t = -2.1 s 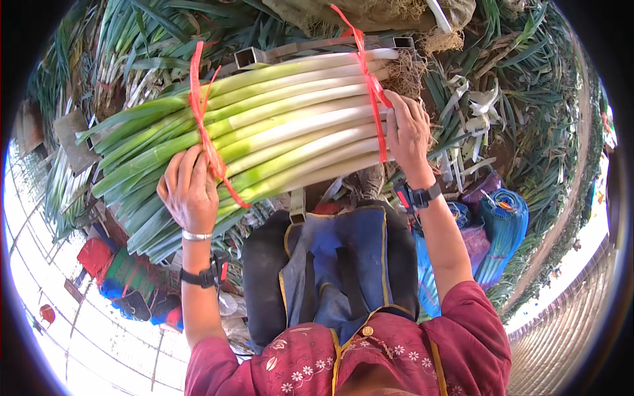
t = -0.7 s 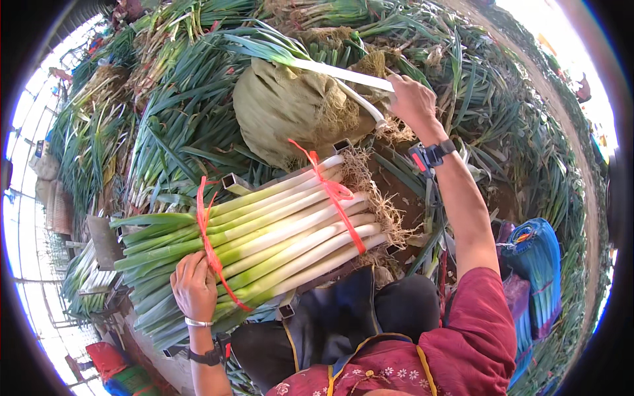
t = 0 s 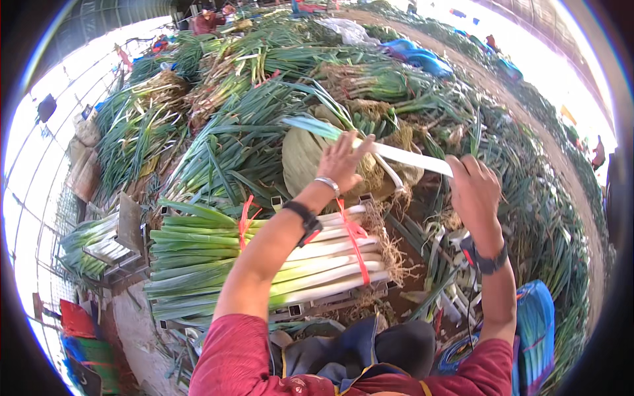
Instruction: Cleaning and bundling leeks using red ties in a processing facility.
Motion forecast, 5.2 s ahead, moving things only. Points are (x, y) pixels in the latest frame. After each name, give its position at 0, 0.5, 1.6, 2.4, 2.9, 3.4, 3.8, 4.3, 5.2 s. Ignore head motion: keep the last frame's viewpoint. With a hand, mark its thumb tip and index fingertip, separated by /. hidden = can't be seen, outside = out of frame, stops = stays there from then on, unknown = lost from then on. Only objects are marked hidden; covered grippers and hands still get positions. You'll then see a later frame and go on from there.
single long leek: (381, 150) (355, 140) (156, 195) (138, 245) (144, 258) (131, 262) (139, 265) (142, 252) (176, 259)
left hand: (358, 175)/(369, 135) (343, 134)/(348, 130) (122, 219)/(119, 204) (110, 267)/(101, 250) (109, 277)/(102, 260) (102, 284)/(94, 268) (106, 275)/(109, 251) (108, 255)/(117, 235) (152, 270)/(157, 248)
right hand: (458, 175)/(452, 160) (471, 210)/(479, 177) (498, 250)/(497, 243) (298, 265)/(294, 250) (237, 242)/(239, 219) (454, 206)/(449, 189) (340, 225)/(340, 215) (247, 253)/(250, 258) (250, 251)/(251, 255)

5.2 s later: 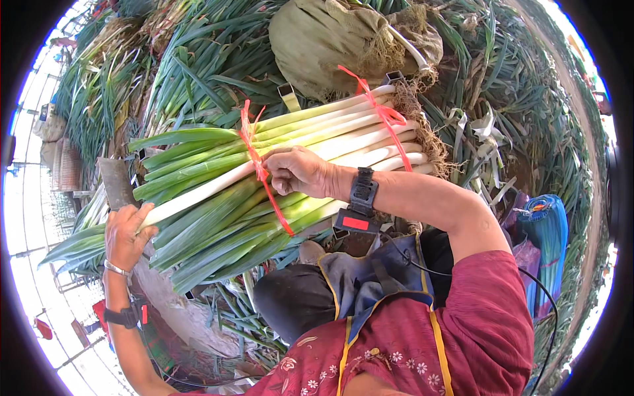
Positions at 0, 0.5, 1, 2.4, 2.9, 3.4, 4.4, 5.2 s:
single long leek: (176, 206) (220, 176) (236, 175) (254, 163) (238, 167) (240, 166) (249, 161) (286, 150)
left hand: (154, 233)/(150, 204) (207, 195)/(204, 172) (218, 191)/(217, 165) (243, 177)/(242, 160) (231, 183)/(230, 160) (237, 176)/(240, 162) (232, 182)/(231, 165) (363, 135)/(364, 122)
right hand: (267, 165)/(270, 170) (267, 167)/(264, 169) (356, 118)/(346, 116) (385, 126)/(375, 118) (289, 173)/(293, 173) (252, 185)/(264, 185) (246, 193)/(251, 193) (395, 128)/(400, 122)

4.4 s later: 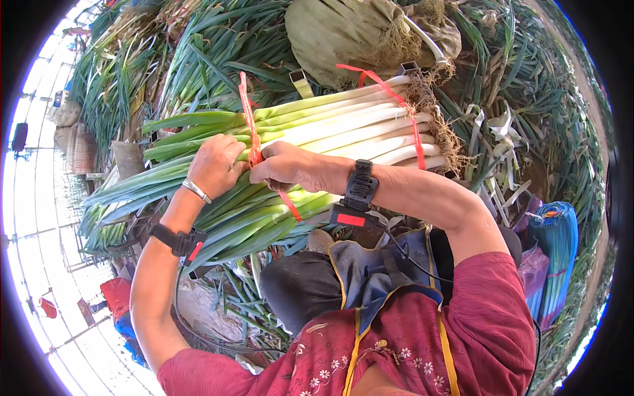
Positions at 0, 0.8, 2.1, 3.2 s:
single long leek: (260, 147) (297, 136) (277, 143) (266, 148)
left hand: (241, 166)/(241, 149) (375, 125)/(377, 112) (354, 132)/(349, 121) (244, 165)/(242, 146)
right hand: (253, 177)/(259, 177) (409, 120)/(414, 114) (399, 113)/(395, 96) (392, 111)/(384, 106)

